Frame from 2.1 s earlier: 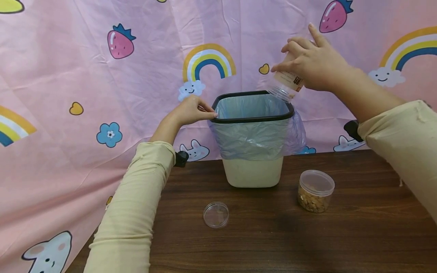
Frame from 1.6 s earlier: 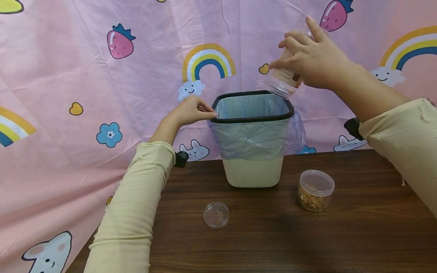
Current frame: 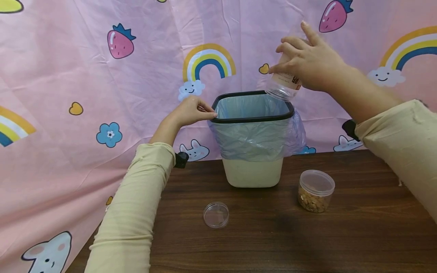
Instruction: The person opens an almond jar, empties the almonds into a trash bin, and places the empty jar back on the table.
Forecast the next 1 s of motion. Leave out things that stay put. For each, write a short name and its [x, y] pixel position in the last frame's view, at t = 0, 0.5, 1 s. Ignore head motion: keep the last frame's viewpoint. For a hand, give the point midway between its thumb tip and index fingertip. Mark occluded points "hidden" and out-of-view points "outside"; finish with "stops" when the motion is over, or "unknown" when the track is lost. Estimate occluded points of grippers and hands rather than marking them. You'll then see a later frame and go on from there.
tall almond jar with beige label: [287, 77] [285, 88] [287, 72]
right hand: [280, 77] [277, 87] [280, 71]

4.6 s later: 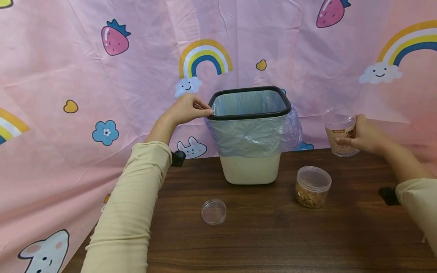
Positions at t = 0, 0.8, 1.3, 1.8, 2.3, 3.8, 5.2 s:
tall almond jar with beige label: [342, 133] [335, 151] [336, 156] [337, 159] [338, 161] [342, 159] [342, 159]
left hand: [206, 113] [205, 113] [206, 113] [206, 113] [205, 113] [202, 122] [267, 172]
right hand: [336, 130] [331, 146] [333, 153] [334, 158] [334, 160] [349, 170] [329, 185]

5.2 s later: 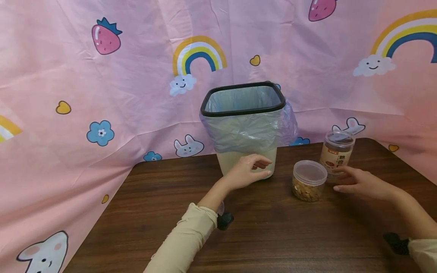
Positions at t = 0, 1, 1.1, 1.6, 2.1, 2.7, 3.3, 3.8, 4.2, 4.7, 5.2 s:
short clear plastic nut jar: [308, 184] [309, 184] [308, 184] [309, 183] [314, 182] [319, 179] [319, 179] stops
left hand: [264, 167] [296, 177] [297, 177] [298, 177] [301, 174] [304, 173] [306, 176] [300, 175] [299, 172] [298, 169] [300, 174]
right hand: [325, 178] [308, 179] [306, 179] [305, 179] [309, 177] [311, 178] [310, 179] [307, 176] stops

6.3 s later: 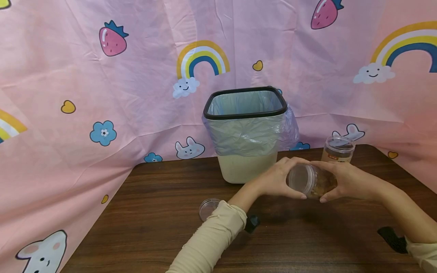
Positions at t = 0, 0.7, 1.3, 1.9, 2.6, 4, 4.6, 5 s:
wide translucent jar lid: [300, 180] [301, 180] [299, 183] [300, 184] [298, 185] [279, 196] [273, 201] [271, 204]
left hand: [300, 181] [298, 178] [296, 180] [301, 186] [297, 182] [276, 194] [264, 198] [260, 204]

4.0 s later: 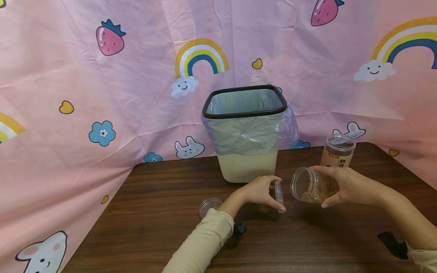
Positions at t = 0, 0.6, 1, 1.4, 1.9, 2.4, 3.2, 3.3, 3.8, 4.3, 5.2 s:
short clear plastic nut jar: [315, 186] [316, 186] [315, 186] [316, 187] [316, 187] [318, 179] [323, 137] [323, 131] [323, 110] [314, 90] [293, 85]
wide translucent jar lid: [279, 196] [273, 200] [271, 203] stops
left hand: [276, 193] [264, 197] [260, 203] [259, 203] [259, 204] [257, 198] [246, 170] [245, 165] [240, 144] [224, 118] [206, 111]
right hand: [306, 186] [307, 187] [307, 187] [308, 188] [308, 188] [310, 179] [318, 138] [318, 132] [318, 109] [307, 87] [287, 83]

